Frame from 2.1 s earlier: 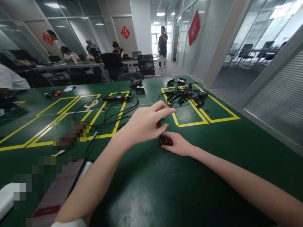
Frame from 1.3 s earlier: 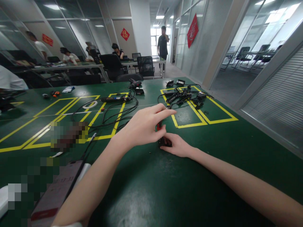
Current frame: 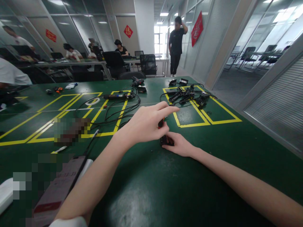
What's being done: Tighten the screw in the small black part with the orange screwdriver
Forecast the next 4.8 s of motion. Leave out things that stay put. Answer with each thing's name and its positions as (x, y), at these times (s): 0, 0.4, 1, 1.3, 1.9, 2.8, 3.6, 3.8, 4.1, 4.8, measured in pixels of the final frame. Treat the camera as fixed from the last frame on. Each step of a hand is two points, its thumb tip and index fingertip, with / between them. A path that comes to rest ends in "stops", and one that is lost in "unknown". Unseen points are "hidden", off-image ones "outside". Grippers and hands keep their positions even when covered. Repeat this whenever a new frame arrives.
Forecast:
orange and black screwdriver: (161, 124) (160, 124) (161, 124) (161, 124) (162, 122) (162, 121) (147, 134) (152, 135) (153, 136) (156, 137)
left hand: (162, 121)/(178, 111) (163, 121)/(178, 112) (162, 123)/(179, 113) (163, 121)/(178, 113) (165, 120)/(177, 113) (164, 120)/(177, 112) (153, 130)/(157, 125) (155, 135)/(160, 130) (161, 144)/(165, 139) (158, 145)/(165, 139)
right hand: (164, 146)/(165, 142) (164, 146)/(165, 142) (164, 146)/(165, 142) (164, 146)/(165, 142) (164, 146)/(166, 142) (164, 146)/(165, 142) (162, 147)/(165, 142) (162, 146)/(165, 143) (163, 148)/(170, 145) (165, 149)/(171, 146)

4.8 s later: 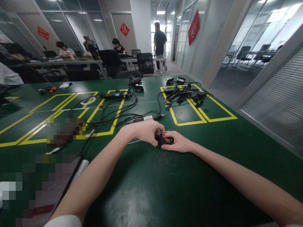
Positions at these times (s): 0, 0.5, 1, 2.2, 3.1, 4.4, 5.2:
orange and black screwdriver: (153, 136) (154, 135) (151, 118) (161, 116) (161, 117) (162, 122) (163, 116)
left hand: (155, 144)/(162, 138) (152, 139)/(155, 135) (153, 121)/(153, 114) (162, 122)/(162, 109) (163, 126)/(163, 114) (154, 140)/(161, 127) (157, 143)/(159, 136)
right hand: (162, 148)/(168, 144) (160, 151)/(164, 141) (160, 148)/(165, 140) (162, 146)/(160, 139) (162, 147)/(160, 139) (159, 132)/(158, 128) (159, 125)/(162, 124)

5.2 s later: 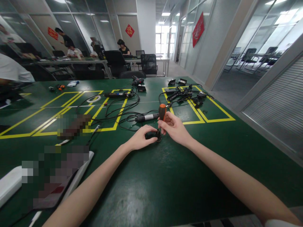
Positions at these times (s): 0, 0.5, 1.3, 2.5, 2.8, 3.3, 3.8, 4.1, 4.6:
orange and black screwdriver: (161, 115) (162, 115) (161, 115) (164, 118) (164, 119) (162, 122) (164, 122) (163, 117) (164, 117)
left hand: (156, 140)/(158, 134) (147, 141)/(149, 141) (145, 142)/(146, 144) (159, 142)/(159, 137) (159, 143)/(159, 139) stops
right hand: (157, 122)/(160, 122) (158, 122)/(158, 120) (158, 123)/(158, 120) (158, 129)/(160, 122) (158, 129)/(163, 122) (157, 132)/(160, 130) (157, 132)/(161, 132) (158, 130)/(160, 127) (159, 131)/(161, 127)

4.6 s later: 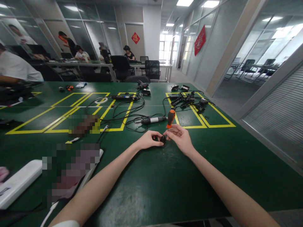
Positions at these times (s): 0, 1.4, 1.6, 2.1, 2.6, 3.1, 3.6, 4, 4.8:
orange and black screwdriver: (170, 120) (173, 121) (177, 120) (176, 121) (174, 122) (179, 122) (171, 122) (173, 122) (173, 118)

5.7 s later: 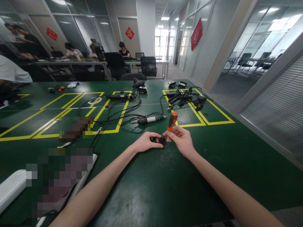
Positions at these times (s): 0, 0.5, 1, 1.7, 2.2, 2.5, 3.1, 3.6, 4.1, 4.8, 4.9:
left hand: (164, 147)/(163, 141) (164, 148)/(164, 143) (165, 147)/(164, 142) (164, 147)/(164, 141) (162, 144)/(164, 142) (161, 144)/(164, 143) (160, 143)/(164, 142) (161, 143)/(164, 142) (164, 143)/(164, 141) (163, 140)/(164, 142) (163, 140)/(164, 142)

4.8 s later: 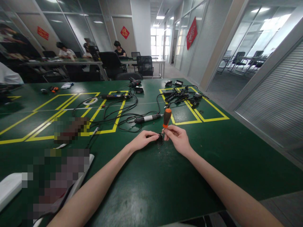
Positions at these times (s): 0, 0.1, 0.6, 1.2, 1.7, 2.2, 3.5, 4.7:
orange and black screwdriver: (166, 119) (168, 119) (169, 119) (170, 120) (175, 118) (170, 117) (169, 122) (167, 124)
left hand: (159, 137)/(161, 140) (159, 138)/(160, 140) (161, 144)/(161, 140) stops
right hand: (164, 130)/(164, 132) (164, 131)/(164, 129) (163, 132)/(165, 129) (165, 131)/(165, 130) (165, 130)/(167, 129) (165, 130)/(165, 126) (163, 132)/(164, 132) (162, 134)/(162, 130)

